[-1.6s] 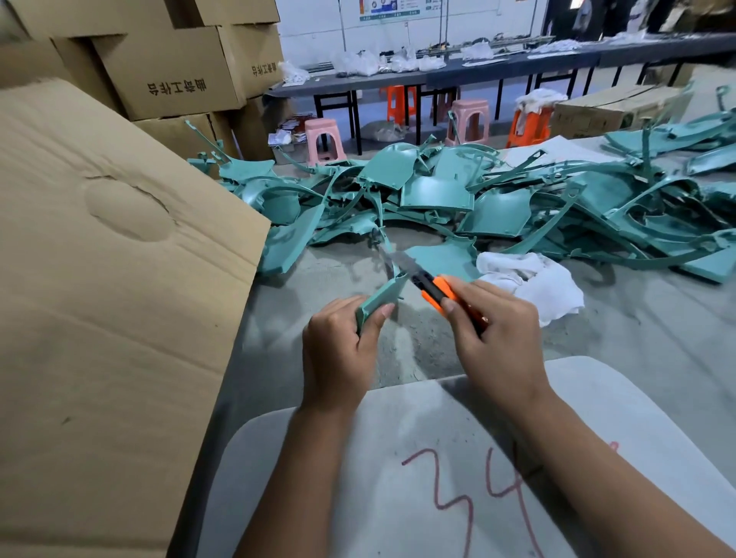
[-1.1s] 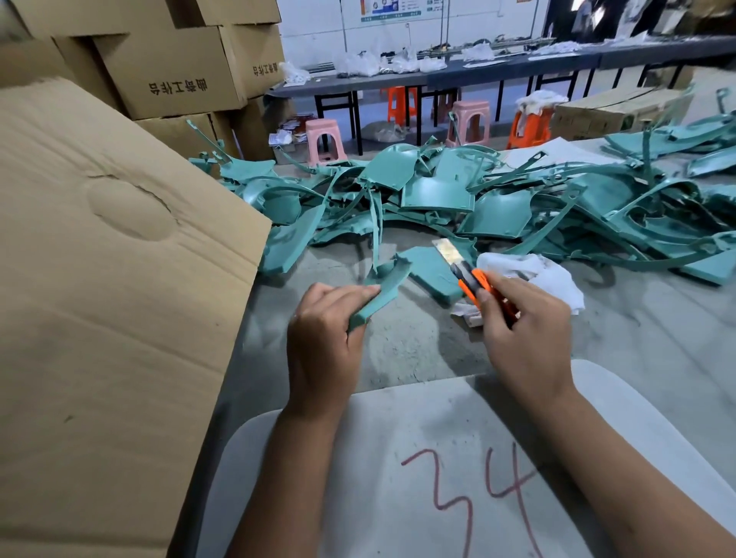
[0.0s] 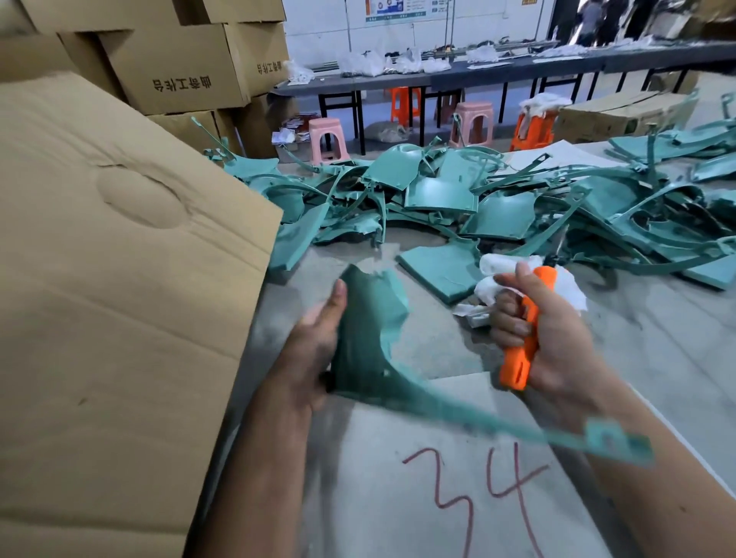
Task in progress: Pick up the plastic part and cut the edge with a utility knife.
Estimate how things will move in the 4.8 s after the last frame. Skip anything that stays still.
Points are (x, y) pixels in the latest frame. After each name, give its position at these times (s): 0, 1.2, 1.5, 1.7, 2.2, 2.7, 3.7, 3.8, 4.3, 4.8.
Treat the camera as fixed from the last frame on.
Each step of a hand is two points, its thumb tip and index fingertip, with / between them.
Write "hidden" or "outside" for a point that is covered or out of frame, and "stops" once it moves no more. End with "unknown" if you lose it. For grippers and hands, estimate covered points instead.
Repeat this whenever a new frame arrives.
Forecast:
teal plastic part with long arm: (374, 345) (371, 319) (350, 329) (351, 331) (342, 320) (336, 320) (365, 360) (362, 359) (363, 354) (351, 335)
orange utility knife: (529, 322) (482, 344) (472, 322) (449, 340) (459, 316) (446, 308) (464, 314) (464, 314) (457, 307) (462, 302)
left hand: (346, 284)/(367, 300) (369, 298)/(346, 300) (333, 317)/(314, 299) (333, 325)/(317, 301) (320, 322)/(302, 307) (326, 322)/(310, 313) (352, 318)/(365, 309) (350, 316)/(361, 306) (343, 312)/(359, 297) (325, 297)/(340, 278)
right hand: (515, 262)/(498, 277) (444, 300)/(439, 320) (451, 316)/(470, 332) (432, 335)/(457, 345) (446, 312)/(463, 331) (434, 303)/(448, 323) (448, 315)/(448, 311) (445, 316)/(445, 311) (440, 306)/(443, 313) (446, 302)/(444, 306)

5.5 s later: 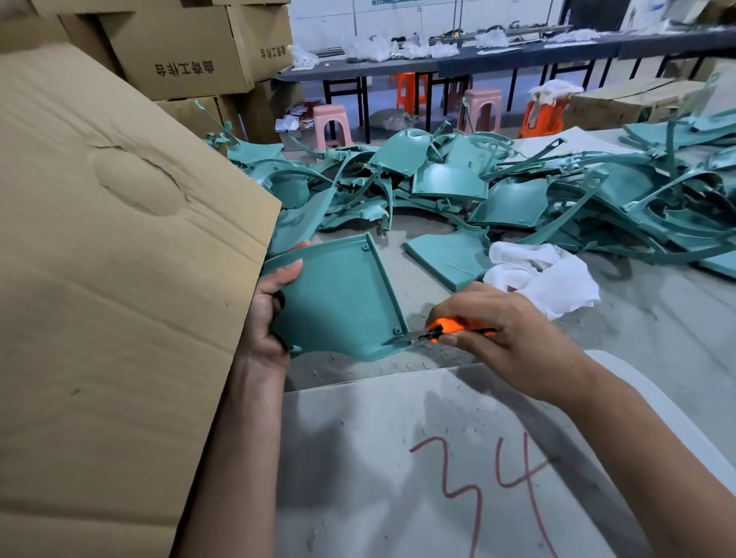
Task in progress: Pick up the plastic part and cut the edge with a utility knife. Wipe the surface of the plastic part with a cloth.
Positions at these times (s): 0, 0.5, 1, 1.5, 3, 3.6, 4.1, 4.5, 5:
teal plastic part with long arm: (336, 297) (343, 298) (429, 308) (434, 276) (430, 381) (441, 341) (413, 302) (398, 298) (421, 335)
orange utility knife: (458, 328) (455, 320) (492, 269) (525, 268) (517, 358) stops
white cloth: (544, 277) (544, 277) (544, 277) (544, 277) (536, 241) (491, 276) (552, 257) (470, 274) (588, 264)
left hand: (302, 262)/(311, 246) (312, 268)/(318, 250) (425, 301)/(425, 287) (435, 293)/(436, 290) (435, 338)/(437, 328) (389, 261)/(419, 280) (392, 321)/(403, 296) (390, 305)/(388, 289) (407, 339)/(411, 316)
right hand: (439, 333)/(430, 326) (439, 323)/(431, 317) (494, 266)/(488, 261) (525, 263)/(524, 285) (536, 268)/(552, 266) (475, 277)/(477, 287) (556, 268)/(558, 292) (463, 282)/(446, 273) (575, 252)/(566, 255)

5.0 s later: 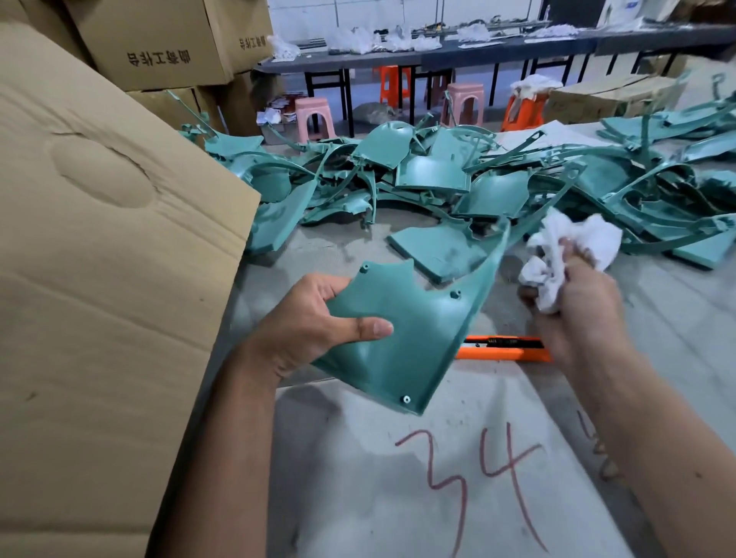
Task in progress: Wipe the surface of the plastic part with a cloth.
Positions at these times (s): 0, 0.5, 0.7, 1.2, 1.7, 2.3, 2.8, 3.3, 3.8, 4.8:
teal plastic part with long arm: (405, 328) (432, 305) (437, 280) (391, 280) (360, 277) (339, 303) (343, 302) (333, 300) (351, 306) (407, 262)
white cloth: (568, 253) (511, 267) (521, 265) (544, 253) (512, 237) (493, 259) (423, 316) (468, 288) (429, 327) (469, 281)
left hand: (391, 332)/(395, 308) (407, 305)/(408, 284) (407, 262)/(400, 253) (357, 261)/(357, 251) (335, 251)/(322, 232) (316, 261)/(318, 238) (319, 257)/(318, 236) (304, 262)/(305, 231) (317, 264)/(318, 240) (391, 260)/(377, 244)
right hand: (556, 242)/(546, 245) (485, 253)/(445, 259) (493, 255)/(470, 243) (535, 233)/(520, 230) (490, 249)/(497, 229) (485, 283)/(487, 275) (433, 296)/(415, 339) (453, 282)/(464, 322) (403, 327)/(447, 351) (475, 252)/(460, 272)

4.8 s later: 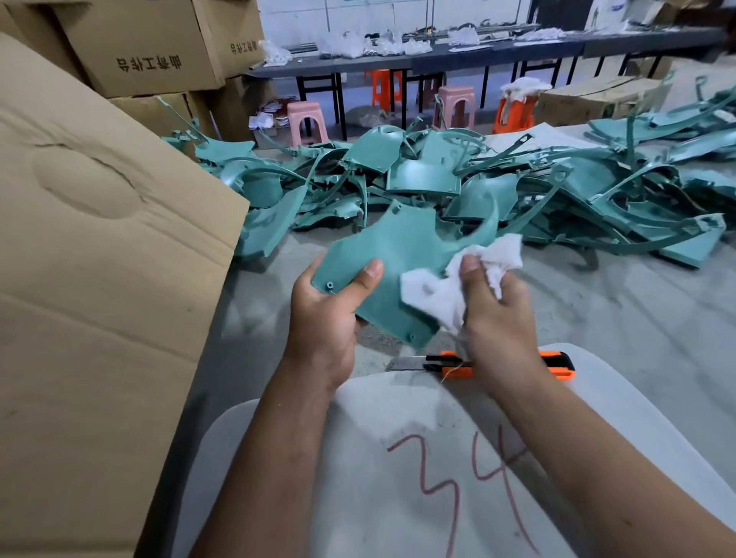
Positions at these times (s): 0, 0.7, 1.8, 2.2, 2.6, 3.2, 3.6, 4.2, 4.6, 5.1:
teal plastic part with long arm: (397, 267) (397, 308) (432, 271) (370, 240) (386, 254) (432, 270) (429, 271) (412, 277) (372, 269) (408, 261)
white cloth: (458, 285) (540, 262) (540, 280) (552, 272) (567, 245) (567, 246) (561, 247) (513, 257) (461, 285) (533, 285)
left hand: (380, 266)/(367, 249) (356, 290)/(358, 269) (400, 293)/(408, 275) (339, 271)/(336, 251) (355, 283)/(365, 244) (394, 297)/(415, 258) (393, 294)/(410, 260) (376, 295)/(393, 258) (331, 307)/(356, 251) (383, 283)/(387, 259)
right hand: (464, 256)/(449, 276) (548, 251)/(513, 253) (529, 243)/(529, 253) (553, 243)/(536, 262) (520, 233)/(529, 241) (499, 247)/(514, 257) (511, 245)/(515, 266) (460, 267)/(471, 289) (416, 306)/(432, 307) (510, 239)/(508, 249)

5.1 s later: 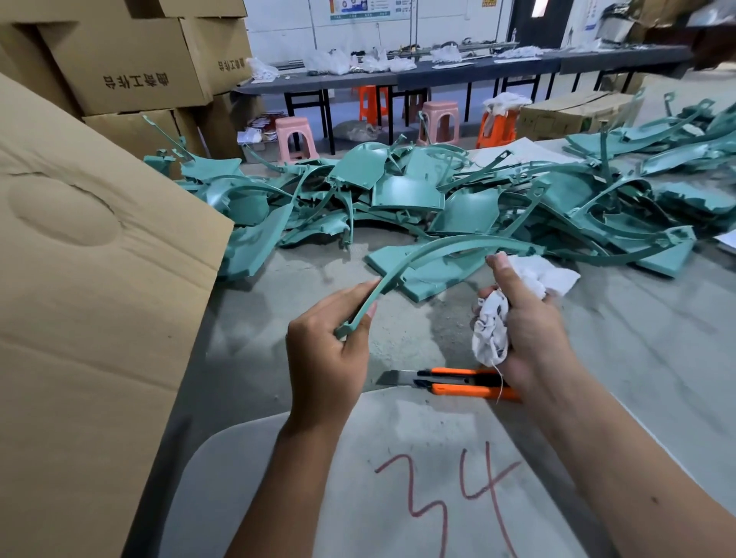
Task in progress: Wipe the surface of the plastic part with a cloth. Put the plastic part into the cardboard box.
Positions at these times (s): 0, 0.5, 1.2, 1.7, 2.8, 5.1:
teal plastic part with long arm: (391, 278) (394, 277) (407, 299) (388, 318) (355, 279) outside
white cloth: (514, 299) (515, 289) (547, 277) (454, 274) (417, 314) (467, 283)
left hand: (367, 301)/(370, 278) (371, 300)/(373, 287) (389, 312)/(385, 344) (381, 310)/(378, 297) (344, 283)/(350, 281) outside
right hand: (490, 255)/(490, 264) (475, 268)/(476, 275) (528, 259)/(535, 259) (440, 271)/(407, 292) (388, 315)/(388, 334) (139, 176)/(135, 131)

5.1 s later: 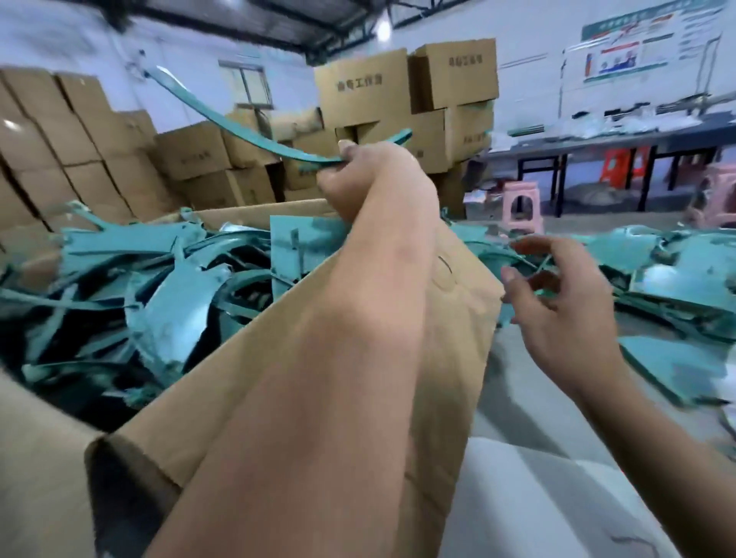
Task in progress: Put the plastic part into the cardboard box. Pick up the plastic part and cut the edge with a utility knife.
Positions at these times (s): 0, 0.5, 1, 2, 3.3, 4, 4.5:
teal plastic part with long arm: (328, 159) (330, 196) (332, 238) hidden hidden hidden hidden
orange utility knife: outside outside outside outside (733, 401) (704, 399) (727, 395)
teal plastic part with long arm: (522, 302) (522, 302) (522, 302) outside (597, 352) (654, 366) (640, 373)
right hand: (508, 268)/(513, 245) (535, 324)/(530, 324) (504, 325)/(498, 306) outside (677, 404)/(721, 415) (681, 403)/(694, 420) (715, 396)/(723, 423)

